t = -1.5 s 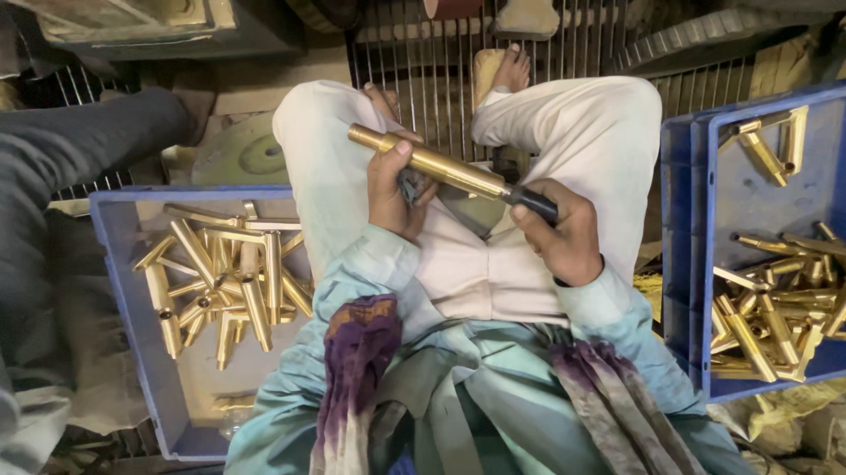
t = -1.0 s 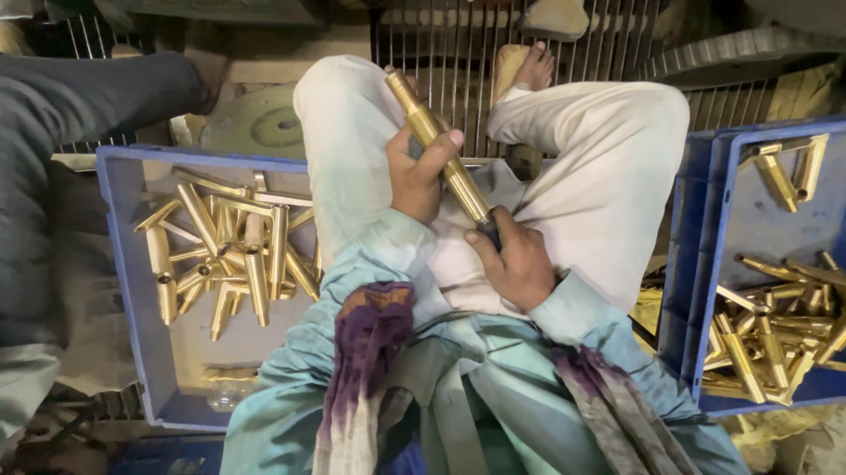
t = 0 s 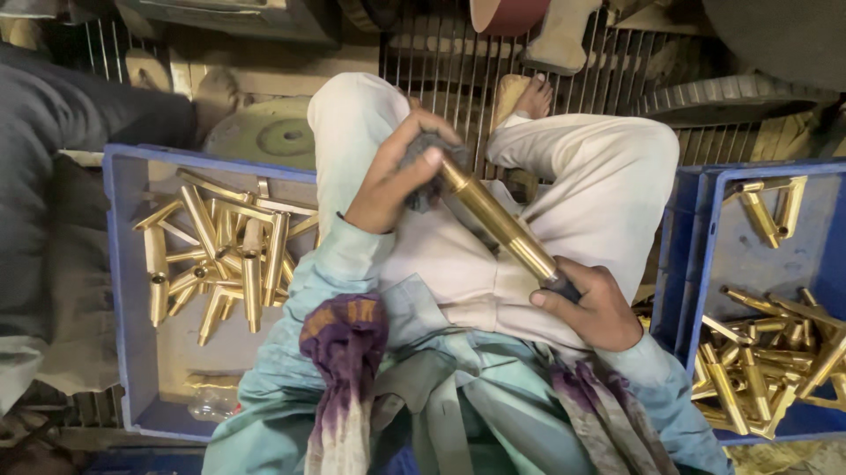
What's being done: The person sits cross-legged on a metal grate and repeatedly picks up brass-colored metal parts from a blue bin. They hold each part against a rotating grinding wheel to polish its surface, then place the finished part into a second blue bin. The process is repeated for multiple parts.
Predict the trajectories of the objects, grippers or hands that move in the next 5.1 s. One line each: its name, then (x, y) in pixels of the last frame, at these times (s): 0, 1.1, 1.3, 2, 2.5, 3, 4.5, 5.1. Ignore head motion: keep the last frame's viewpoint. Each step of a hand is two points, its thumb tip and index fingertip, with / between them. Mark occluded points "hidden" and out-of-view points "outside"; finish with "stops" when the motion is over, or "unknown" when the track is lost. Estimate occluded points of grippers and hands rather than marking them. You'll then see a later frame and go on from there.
L-shaped brass spout: (494, 216) (468, 57) (464, 57) (464, 58) (462, 52) (465, 56) (473, 46) (476, 57)
black-handled holding tool: (563, 286) (561, 59) (553, 61) (546, 63) (536, 51) (560, 60) (546, 49) (548, 59)
small grey cloth pad: (423, 172) (393, 70) (392, 73) (390, 69) (392, 68) (394, 71) (403, 62) (406, 70)
left hand: (438, 153)/(450, 141) (391, 20)/(394, 42) (384, 25)/(390, 47) (383, 24)/(386, 39) (390, 25)/(389, 37) (390, 25)/(390, 38) (400, 11)/(399, 32) (401, 22)/(401, 43)
right hand: (533, 296)/(547, 285) (557, 68)/(564, 49) (551, 69)/(558, 56) (542, 57)/(543, 57) (540, 34)/(542, 52) (550, 63)/(560, 50) (559, 35)/(550, 46) (560, 41)/(559, 63)

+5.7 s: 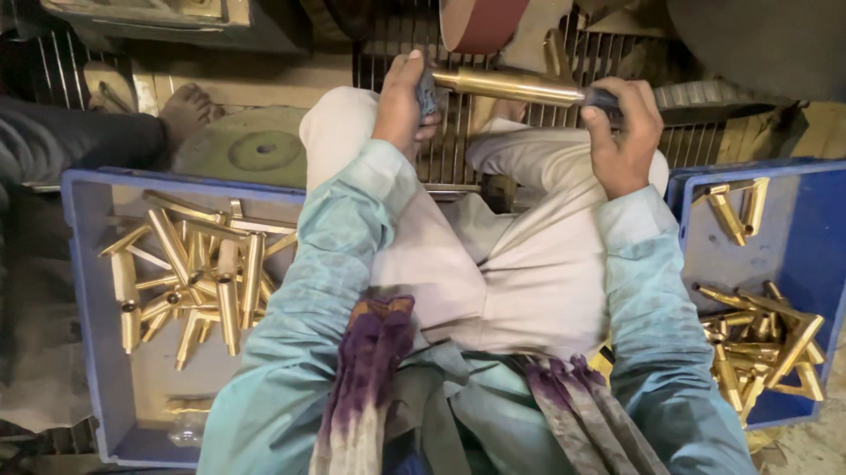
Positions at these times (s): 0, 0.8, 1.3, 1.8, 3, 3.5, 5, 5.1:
L-shaped brass spout: (509, 87) (502, 90) (498, 69) (486, 90) (474, 68) (463, 83) (195, 267) (196, 274)
black-handled holding tool: (601, 99) (570, 97) (593, 77) (557, 93) (574, 74) (555, 91) (474, 220) (482, 223)
small grey cloth pad: (426, 92) (425, 94) (413, 78) (411, 92) (395, 77) (391, 87) (183, 332) (193, 346)
left hand: (415, 53)/(424, 68) (413, 59)/(418, 74) (400, 35)/(407, 51) (397, 65)/(405, 77) (377, 37)/(391, 49) (376, 51)/(387, 62) (195, 311)/(183, 315) (212, 328)/(187, 329)
right hand: (581, 108)/(593, 92) (577, 78)/(580, 96) (581, 85)/(587, 61) (560, 81)/(561, 92) (567, 80)/(573, 58) (552, 66)/(550, 83) (485, 224)/(473, 216) (491, 219)/(477, 213)

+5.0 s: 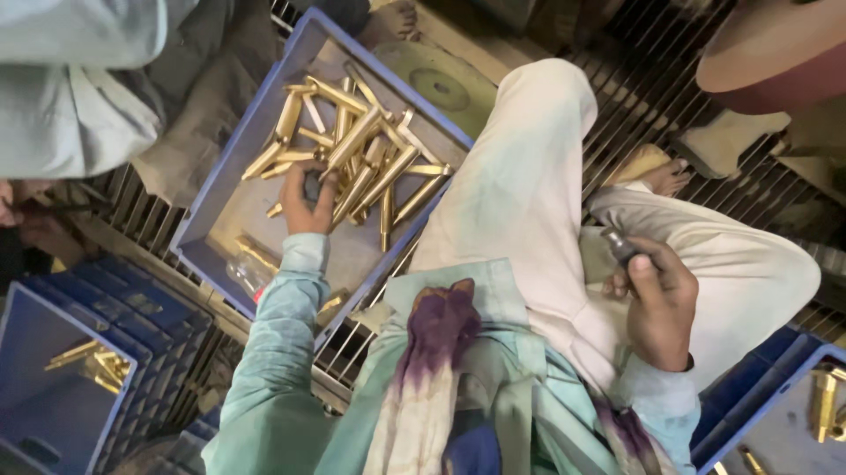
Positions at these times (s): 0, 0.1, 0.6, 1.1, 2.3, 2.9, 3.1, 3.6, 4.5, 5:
L-shaped brass spout: (352, 141) (343, 147) (354, 124) stops
L-shaped brass spout: (839, 414) (839, 414) (839, 414) (839, 414) (839, 414) hidden hidden hidden (631, 141) (610, 132)
black-handled holding tool: (624, 251) (627, 258) (609, 266) (613, 251) (800, 383) hidden hidden hidden (667, 215) (684, 203)
small grey cloth pad: (312, 185) (306, 201) (344, 171) (558, 192) (575, 186) (641, 216) (669, 215) (619, 179) (606, 161) (605, 150)
left hand: (331, 175)/(321, 171) (328, 197)/(311, 185) (371, 169)/(359, 157) (575, 208)/(578, 192) (585, 204)/(591, 191) (653, 232)/(661, 202) (670, 243)/(685, 210) (644, 194)/(639, 191) (641, 137)/(640, 132) (631, 125)/(627, 119)
right hand: (636, 260)/(623, 247) (642, 260)/(626, 247) (608, 274)/(595, 249) (589, 243)/(589, 240) (804, 360)/(806, 367) (742, 226)/(768, 227) (644, 190)/(667, 175) (606, 187)/(623, 163) (641, 225)/(673, 193) (669, 204)/(685, 188)

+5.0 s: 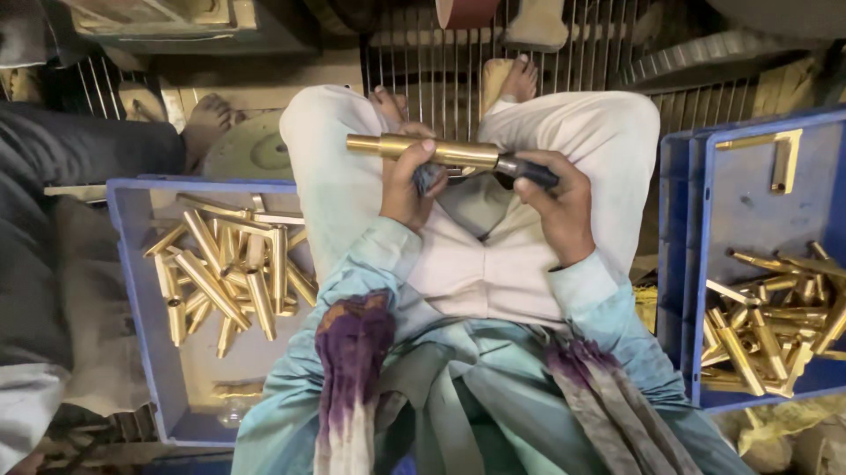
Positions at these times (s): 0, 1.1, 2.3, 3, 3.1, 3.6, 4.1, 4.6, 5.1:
L-shaped brass spout: (426, 150) (429, 163) (421, 156) (419, 158) (425, 162) (489, 168) (457, 162) (440, 55) (433, 56)
black-handled holding tool: (527, 172) (528, 189) (517, 175) (519, 183) (521, 184) (582, 192) (567, 168) (533, 49) (523, 46)
small grey cloth pad: (427, 177) (431, 190) (427, 182) (426, 188) (431, 193) (394, 170) (371, 167) (370, 74) (370, 72)
left hand: (428, 145)/(425, 136) (439, 160)/(435, 149) (432, 144)/(425, 144) (438, 152)/(429, 146) (453, 169)/(439, 146) (366, 146)/(399, 120) (384, 141)/(381, 146) (375, 24)/(372, 42) (364, 29)/(361, 44)
right hand: (515, 182)/(519, 158) (521, 182)/(510, 183) (514, 176)/(508, 171) (514, 180)/(503, 175) (526, 176)/(509, 177) (600, 187)/(570, 187) (556, 177)/(560, 158) (532, 56)/(536, 29) (519, 51)/(524, 35)

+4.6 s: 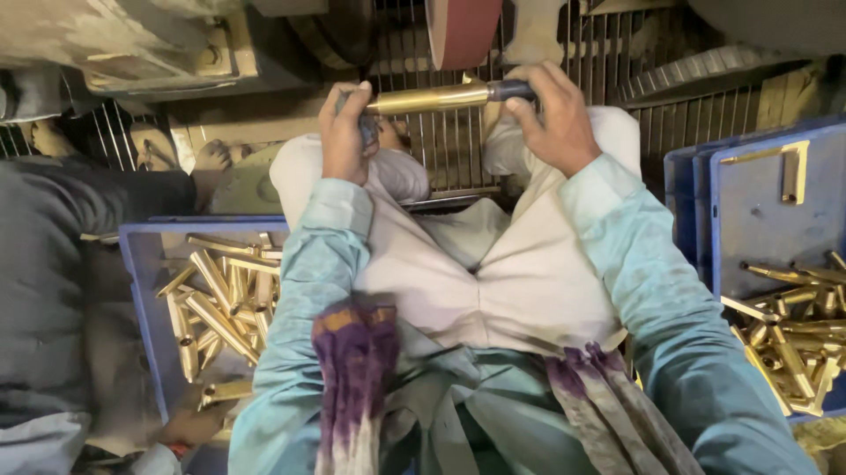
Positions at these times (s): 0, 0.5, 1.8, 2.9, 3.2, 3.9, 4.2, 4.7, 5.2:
L-shaped brass spout: (428, 99) (424, 96) (420, 93) (430, 95) (437, 96) (438, 93) (444, 89) (482, 77) (479, 85)
black-handled holding tool: (512, 90) (504, 86) (506, 80) (515, 83) (519, 95) (521, 81) (515, 80) (572, 75) (568, 78)
small grey cloth pad: (364, 123) (364, 120) (356, 119) (370, 117) (372, 116) (379, 116) (381, 113) (416, 98) (414, 104)
left hand: (364, 79)/(363, 94) (356, 83)/(354, 96) (348, 80)/(349, 93) (366, 81)/(363, 93) (368, 82)/(364, 96) (374, 80)/(371, 95) (365, 69)/(376, 90) (397, 68)/(407, 81) (397, 73)/(402, 85)
right hand: (512, 95)/(513, 71) (500, 91)/(504, 76) (506, 89)/(505, 70) (511, 83)/(508, 74) (505, 70)/(505, 82) (516, 80)/(514, 80) (523, 67)/(517, 74) (553, 85)/(566, 62) (554, 77)/(557, 76)

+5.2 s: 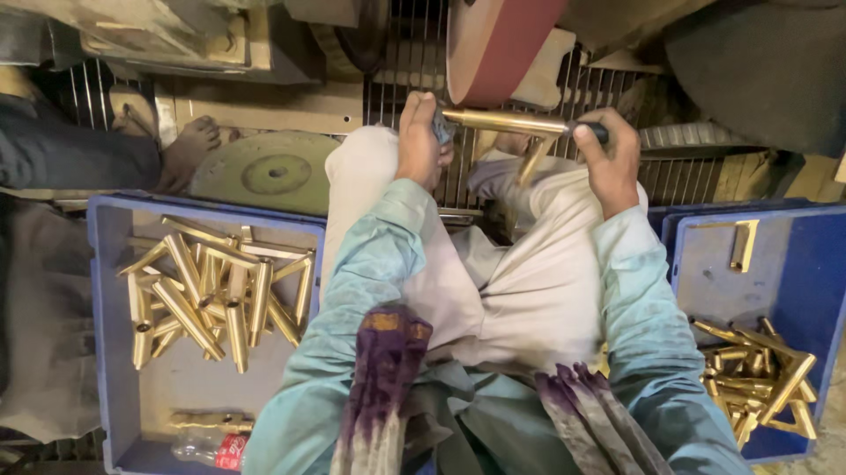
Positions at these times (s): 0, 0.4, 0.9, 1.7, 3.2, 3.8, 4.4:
L-shaped brass spout: (506, 123) (508, 124) (502, 116) (492, 113) (471, 121) (479, 121) (477, 163)
black-handled holding tool: (590, 132) (570, 130) (591, 124) (584, 123) (565, 125) (566, 136) (537, 195)
small grey cloth pad: (440, 128) (438, 128) (429, 125) (419, 125) (407, 135) (410, 132) (407, 127)
left hand: (429, 96)/(432, 108) (427, 99)/(431, 108) (420, 89)/(424, 103) (408, 88)/(417, 103) (401, 98)/(405, 112) (404, 88)/(404, 106) (438, 120)/(427, 122)
right hand: (577, 129)/(579, 129) (569, 113)/(567, 123) (578, 132)/(591, 111) (569, 136)/(582, 117) (554, 126)/(557, 118) (557, 118)/(547, 127) (523, 195)/(520, 192)

